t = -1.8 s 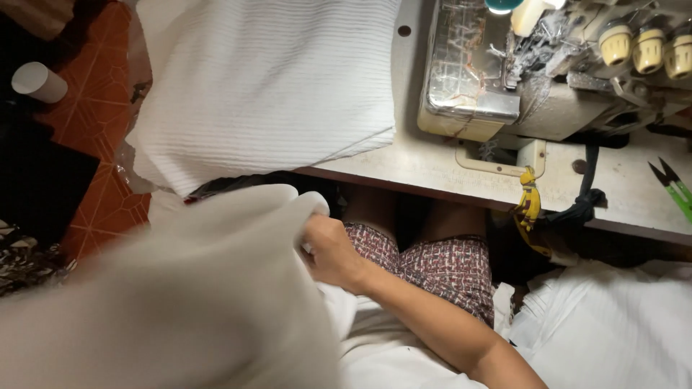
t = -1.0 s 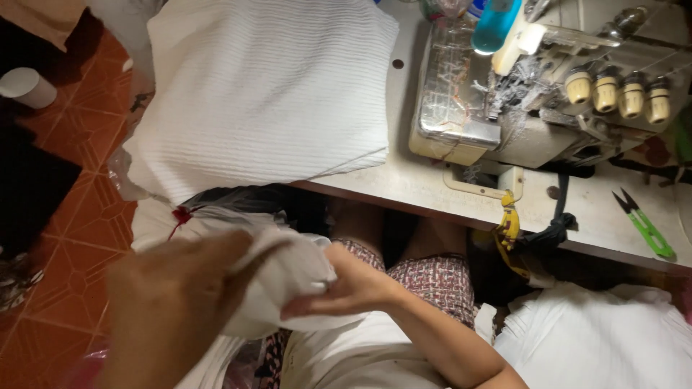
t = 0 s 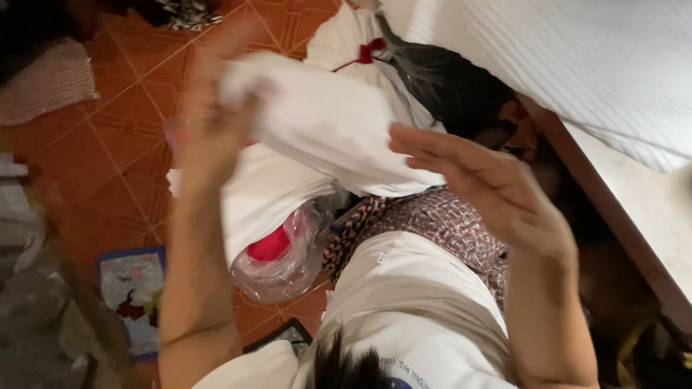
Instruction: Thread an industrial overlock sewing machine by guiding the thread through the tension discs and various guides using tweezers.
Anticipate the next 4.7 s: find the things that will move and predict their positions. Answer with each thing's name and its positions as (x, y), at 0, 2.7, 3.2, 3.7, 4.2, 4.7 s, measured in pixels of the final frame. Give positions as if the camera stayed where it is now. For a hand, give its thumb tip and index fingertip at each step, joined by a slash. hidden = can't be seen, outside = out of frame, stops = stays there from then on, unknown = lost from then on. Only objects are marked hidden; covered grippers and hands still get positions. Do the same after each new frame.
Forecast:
white fabric piece: (324, 124) hidden hidden hidden outside outside
left hand: (264, 83)/(248, 34) outside unknown
right hand: (462, 174)/(421, 133) outside outside outside outside outside

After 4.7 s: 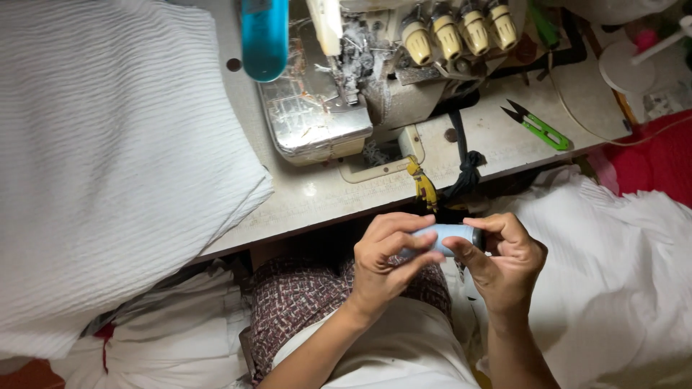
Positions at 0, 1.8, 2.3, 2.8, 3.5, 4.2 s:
light blue thread spool: (441, 240) hidden outside hidden hidden hidden
green thread snips: (540, 128) (540, 128) (540, 128) (540, 128) (540, 128) (539, 111)
right hand: (450, 240)/(469, 226) outside outside outside outside (575, 86)/(579, 77)

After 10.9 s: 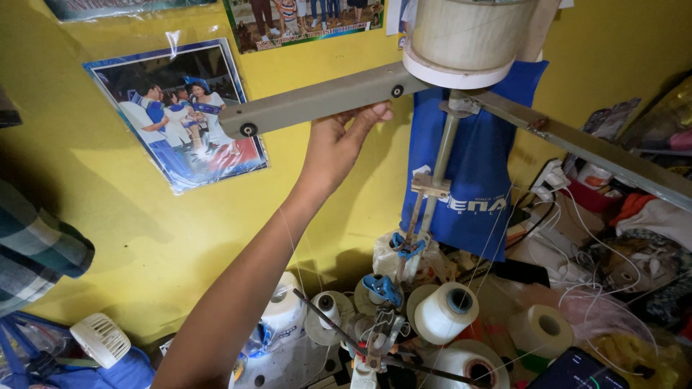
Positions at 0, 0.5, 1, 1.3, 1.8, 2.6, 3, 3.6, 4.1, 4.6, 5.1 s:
thin pale thread strand: (387, 109) (388, 136) (450, 232) (448, 248) (436, 248) (428, 244) (421, 219) (391, 133) (401, 103) stops
left hand: (381, 108)/(390, 106) (385, 137)/(385, 138) (444, 236)/(446, 233) (442, 246)/(445, 243) (422, 245)/(429, 244) (420, 249)/(425, 240) (409, 223)/(416, 220) (385, 132)/(391, 130) (384, 97)/(386, 85) (389, 97)/(392, 86) (387, 99)/(396, 92)

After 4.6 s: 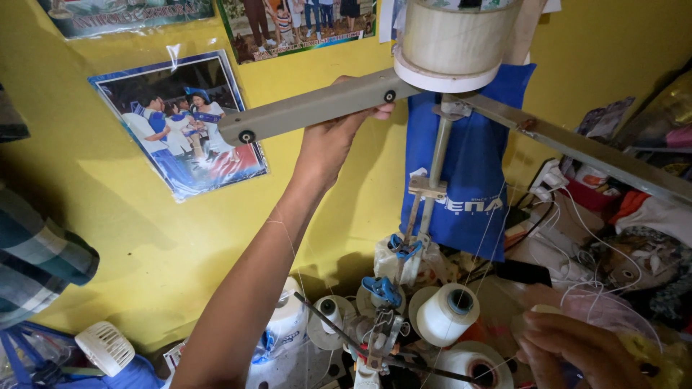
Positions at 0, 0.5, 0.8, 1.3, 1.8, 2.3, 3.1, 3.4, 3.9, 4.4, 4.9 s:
thin pale thread strand: (390, 107) (392, 106) (384, 112) (393, 107) (395, 108) (393, 108) (408, 148) (395, 150) (393, 153) (406, 150) (416, 171)
left hand: (377, 102)/(380, 91) (376, 104)/(385, 97) (372, 110)/(379, 105) (369, 102)/(379, 89) (376, 101)/(382, 88) (379, 106)/(385, 97) (395, 145)/(404, 145) (394, 151)/(398, 154) (389, 162)/(397, 142) (378, 133)/(387, 129) (375, 97)/(377, 92)
right hand: (527, 347)/(531, 319) (520, 339)/(523, 320) (523, 343)/(519, 322) (511, 344)/(510, 323) (502, 348)/(501, 327) (498, 347)/(498, 327) (407, 164)/(410, 142) (393, 155)/(397, 143) (396, 147)/(395, 145) (414, 147)/(412, 143) (421, 165)/(420, 162)

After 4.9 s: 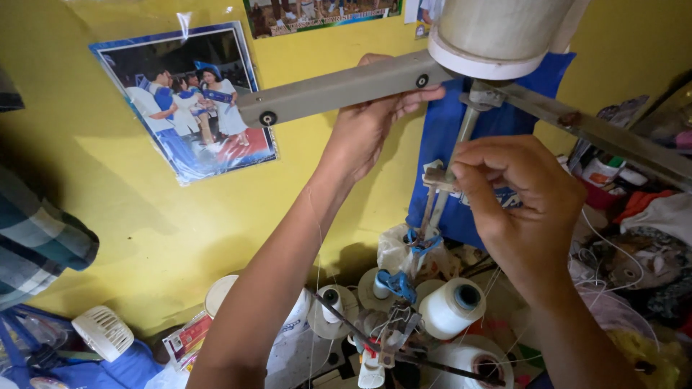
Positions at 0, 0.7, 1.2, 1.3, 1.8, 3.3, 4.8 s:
thin pale thread strand: (452, 165) (452, 168) (453, 165) (451, 161) (438, 141) (427, 144) (441, 151)
left hand: (403, 82)/(405, 76) (411, 87)/(404, 73) (412, 89)/(422, 82) (411, 91)/(425, 89) (395, 104)/(403, 94) (421, 153)/(427, 136) (406, 89)/(417, 82)
right hand: (459, 159)/(458, 156) (459, 166)/(457, 165) (461, 161)/(459, 159) (461, 158)/(458, 155) (445, 141)/(445, 136) (435, 139)/(432, 138) (449, 152)/(449, 148)

